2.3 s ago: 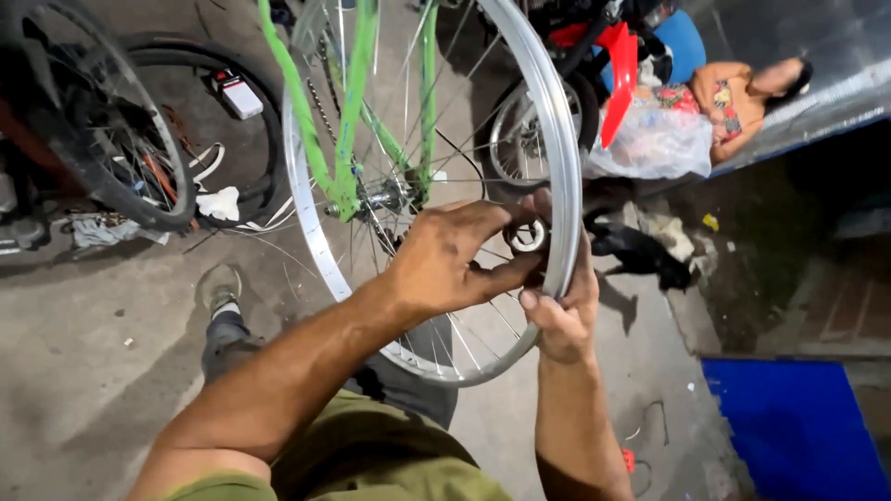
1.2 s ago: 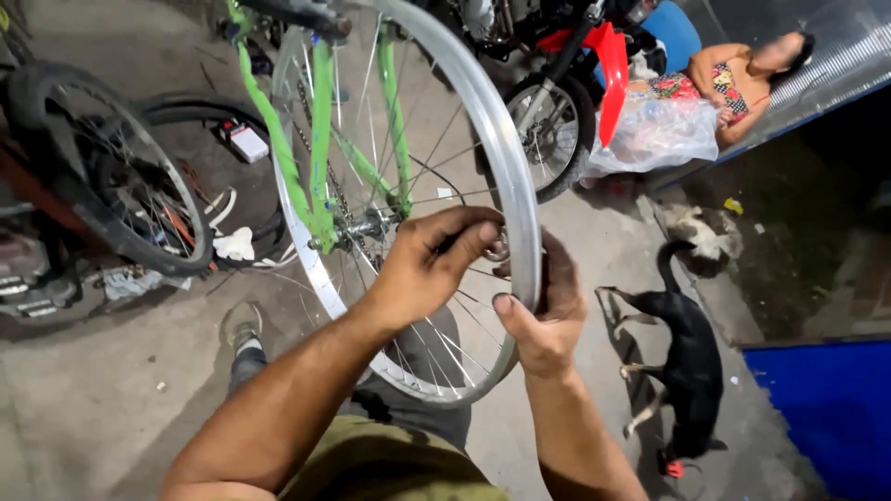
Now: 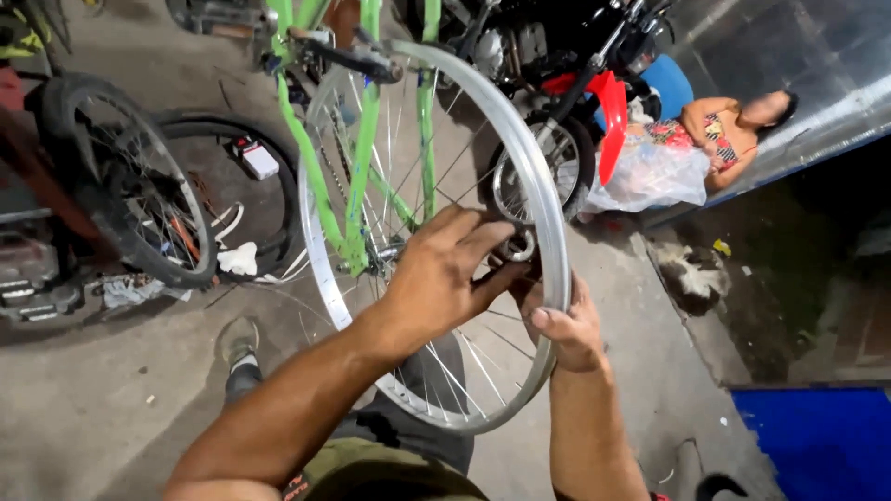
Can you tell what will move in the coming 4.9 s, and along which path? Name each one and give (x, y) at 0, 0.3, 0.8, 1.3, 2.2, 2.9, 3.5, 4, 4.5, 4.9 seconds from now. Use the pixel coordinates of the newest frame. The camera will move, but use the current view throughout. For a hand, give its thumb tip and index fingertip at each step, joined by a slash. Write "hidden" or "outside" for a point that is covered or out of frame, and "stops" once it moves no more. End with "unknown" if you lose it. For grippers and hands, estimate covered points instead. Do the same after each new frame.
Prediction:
round metal spoke wrench: (517, 245) (520, 241) (524, 245) (508, 236) (504, 235) (516, 237) (521, 242) (513, 255) (508, 275) (505, 291)
silver tireless bicycle wheel: (432, 239) (433, 238) (436, 239) (434, 244) (431, 239) (436, 232) (439, 230) (442, 248) (448, 265) (466, 269)
left hand: (524, 266)/(517, 226) (528, 271)/(519, 242) (526, 253)/(526, 249) (511, 247)/(499, 254) (519, 256)/(503, 214) (522, 256)/(518, 216) (522, 258)/(520, 241) (511, 256)/(514, 250) (498, 253)/(499, 262) (483, 270)/(492, 249)
right hand: (532, 321)/(533, 310) (525, 314)/(534, 285) (521, 307)/(547, 232) (507, 312)/(519, 236) (529, 273)/(527, 241) (515, 284)/(515, 240) (514, 294)/(519, 249) (514, 315)/(502, 286) (500, 326)/(532, 259) (496, 320)/(534, 242)

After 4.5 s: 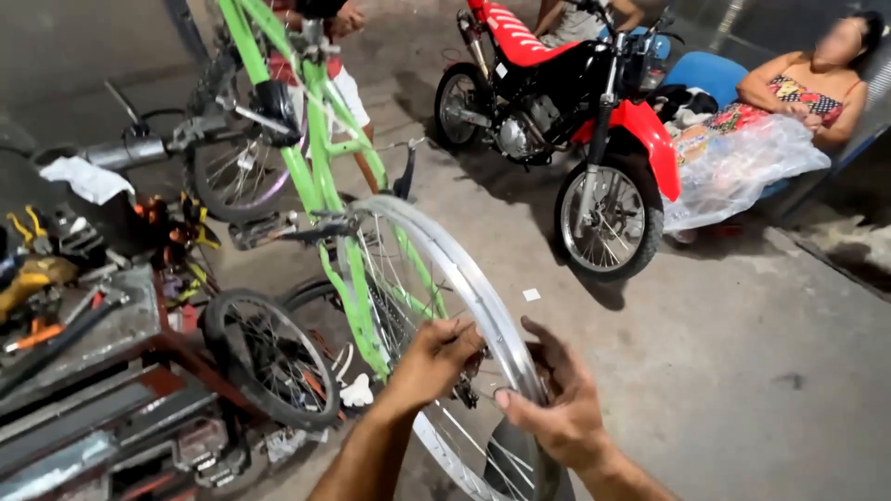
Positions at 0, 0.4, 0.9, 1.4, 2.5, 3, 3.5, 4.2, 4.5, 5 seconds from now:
round metal spoke wrench: (486, 349) (490, 364) (496, 383) (471, 315) (474, 310) (482, 316) (481, 336) (459, 334) (468, 308) (475, 318)
silver tireless bicycle wheel: (439, 355) (449, 355) (445, 340) (430, 333) (426, 330) (425, 330) (431, 335) (416, 338) (433, 332) (421, 332)
left hand: (482, 331)/(501, 336) (467, 351)/(476, 329) (522, 418)/(504, 373) (483, 334)/(460, 303) (492, 327)/(472, 302) (478, 298)/(480, 300) (470, 325)/(484, 321) (475, 353)/(452, 309) (484, 330)/(459, 296) (478, 328)/(482, 303)
right hand: (499, 398)/(520, 325) (491, 393)/(510, 310) (491, 385)/(489, 305) (497, 347)/(498, 300) (510, 342)/(512, 313) (500, 358)/(519, 294) (491, 376)/(512, 312) (486, 333)/(484, 303) (525, 336)/(522, 309) (498, 352)/(510, 279)

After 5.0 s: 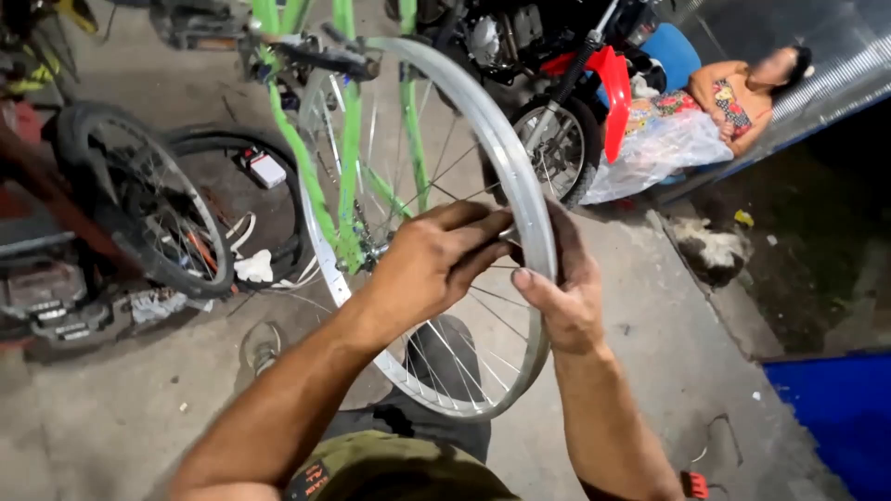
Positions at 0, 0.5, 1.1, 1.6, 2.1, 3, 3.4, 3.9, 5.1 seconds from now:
round metal spoke wrench: (508, 231) (498, 242) (507, 280) (491, 207) (499, 209) (499, 248) (505, 297) (499, 226) (497, 248)
left hand: (511, 244)/(520, 218) (498, 229)/(500, 214) (522, 303)/(522, 260) (504, 232)/(492, 188) (498, 209)/(497, 217) (512, 226)/(518, 226) (514, 314)/(520, 272) (505, 244)/(497, 196) (507, 251)/(504, 221)
right hand: (513, 272)/(537, 199) (504, 282)/(543, 211) (510, 252)/(505, 175) (526, 263)/(523, 220) (512, 265)/(532, 187) (503, 295)/(534, 217) (509, 264)/(496, 194) (514, 267)/(516, 224) (503, 289)/(529, 221)

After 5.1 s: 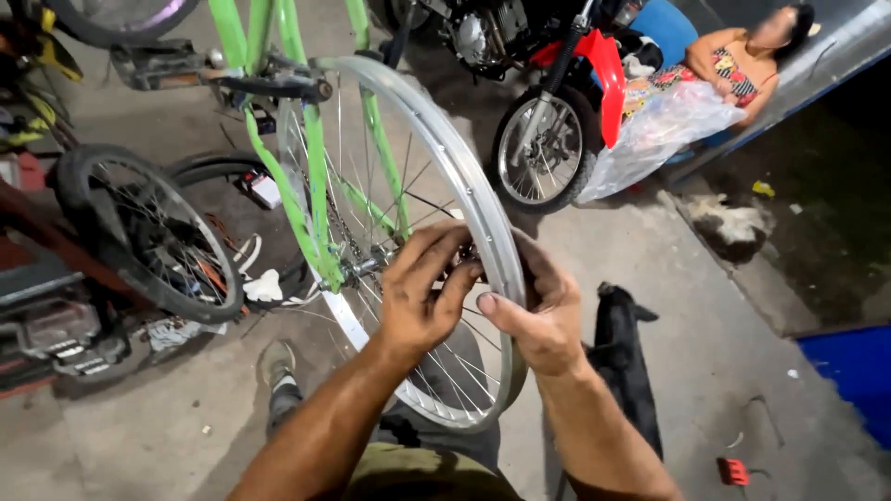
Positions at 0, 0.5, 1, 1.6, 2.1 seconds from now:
round metal spoke wrench: (471, 259) (474, 291) (448, 234) (462, 232) (467, 241)
left hand: (480, 261)/(474, 231) (492, 269)/(490, 270) (462, 256)/(446, 210) (467, 240)/(475, 207) (466, 254)/(473, 219)
right hand: (480, 300)/(504, 227) (475, 320)/(498, 233) (496, 288)/(493, 274) (484, 306)/(503, 205) (491, 314)/(505, 218)

